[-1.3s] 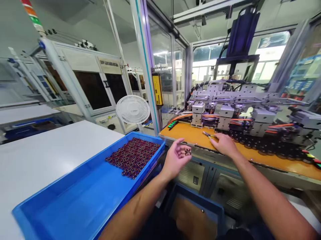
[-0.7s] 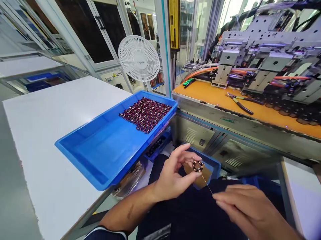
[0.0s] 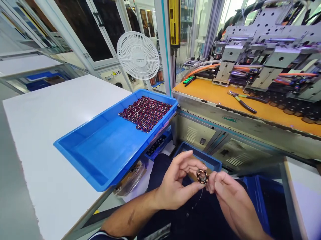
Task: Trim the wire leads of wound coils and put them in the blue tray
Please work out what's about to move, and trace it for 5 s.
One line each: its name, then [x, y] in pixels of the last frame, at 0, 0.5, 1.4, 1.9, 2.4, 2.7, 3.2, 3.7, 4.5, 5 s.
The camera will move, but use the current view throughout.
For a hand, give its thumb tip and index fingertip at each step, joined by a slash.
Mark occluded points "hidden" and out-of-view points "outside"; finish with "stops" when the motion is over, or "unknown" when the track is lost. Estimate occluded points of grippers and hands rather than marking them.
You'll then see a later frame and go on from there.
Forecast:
wound copper coil with wire leads: [202, 177] [205, 176] [207, 177] [209, 179] [211, 188] [215, 195] [211, 189] [210, 192] stops
left hand: [204, 188]/[192, 152] [204, 187]/[207, 170] [208, 189]/[211, 172] [210, 191]/[213, 174] [213, 199]/[216, 182] [214, 207]/[217, 190] [212, 202]/[216, 184] [210, 205]/[215, 184] [212, 213]/[217, 185] [212, 211]/[215, 188]
right hand: [217, 180]/[217, 189] [220, 180]/[218, 191] [218, 179]/[227, 191] [219, 183]/[228, 193] [220, 179]/[221, 179] [205, 175]/[215, 185] [216, 182]/[219, 193] [215, 184]/[221, 200] [218, 190]/[222, 205] [229, 199]/[227, 196]

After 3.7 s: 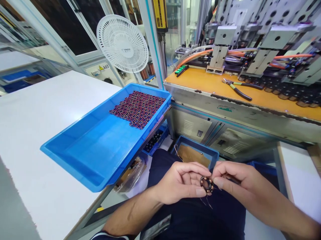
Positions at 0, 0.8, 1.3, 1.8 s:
left hand: [206, 198]/[211, 177] [208, 205]/[213, 177] [208, 204]/[211, 180] [207, 206]/[213, 183]
right hand: [211, 176]/[217, 191] [214, 182]/[218, 196] [226, 189]/[223, 186] [219, 194]/[213, 197]

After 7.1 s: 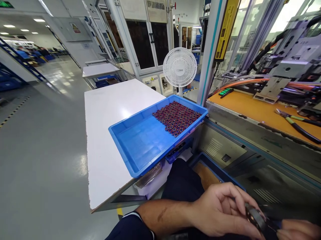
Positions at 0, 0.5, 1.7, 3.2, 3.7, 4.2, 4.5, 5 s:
wound copper coil with wire leads: [257, 221] [250, 205] [259, 210] [251, 210] [246, 213] [230, 186] [223, 182] [225, 179]
green and black wire cutters: [296, 122] [296, 122] [296, 122] [296, 122] [296, 122] [296, 122] [292, 119] [319, 165]
left hand: outside/[239, 212] [255, 226]/[244, 201] [242, 211]/[240, 190] [248, 220]/[253, 214] [250, 226]/[255, 219] [230, 194]/[236, 191] [224, 190]/[227, 188] [227, 187]/[228, 183]

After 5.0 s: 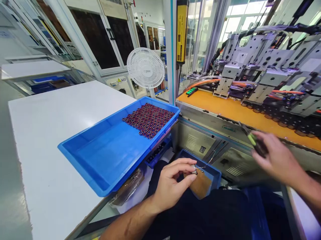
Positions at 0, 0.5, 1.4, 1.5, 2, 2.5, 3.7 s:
wound copper coil with wire leads: [194, 169] [202, 172] [201, 172] [201, 172] [203, 174] [203, 173] [205, 178]
green and black wire cutters: [254, 140] [221, 202] [219, 201] [218, 201] [219, 201] [220, 200] [225, 208]
left hand: [196, 176]/[197, 172] [203, 180]/[205, 176] [202, 180]/[204, 176] [202, 180]/[204, 176] [203, 181]/[205, 178] [203, 182]/[206, 177] [203, 184]/[204, 178]
right hand: [251, 149]/[250, 136] [224, 225]/[219, 195] [222, 224]/[212, 193] [222, 226]/[212, 193] [222, 224]/[210, 193] [216, 216]/[210, 194] [229, 234]/[214, 199]

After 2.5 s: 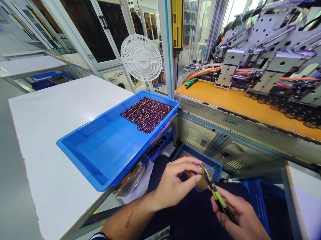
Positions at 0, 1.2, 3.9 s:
wound copper coil with wire leads: [200, 169] [201, 174] [132, 126]
green and black wire cutters: [218, 195] [223, 203] [212, 92]
left hand: [200, 178]/[203, 174] [199, 180]/[199, 176] [137, 123]/[136, 122]
right hand: [213, 211]/[208, 189] [227, 229]/[212, 195] unknown

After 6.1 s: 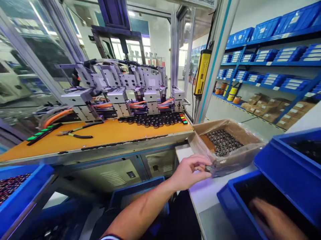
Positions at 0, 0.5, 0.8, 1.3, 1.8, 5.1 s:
bare metal stator core: [208, 169] [203, 218] [205, 226] [203, 225] [203, 226] [183, 207]
black plastic end cap: hidden [216, 229] [210, 232] [208, 228] [208, 228] [179, 206]
left hand: [213, 178]/[213, 168] [208, 239]/[208, 211] outside/[211, 217] outside/[208, 217] outside/[208, 218] [189, 234]/[191, 201]
right hand: [253, 216]/[249, 214] [223, 223]/[216, 222] [218, 229]/[209, 227] [214, 236]/[209, 225] [215, 236]/[208, 227] [250, 220]/[240, 214]

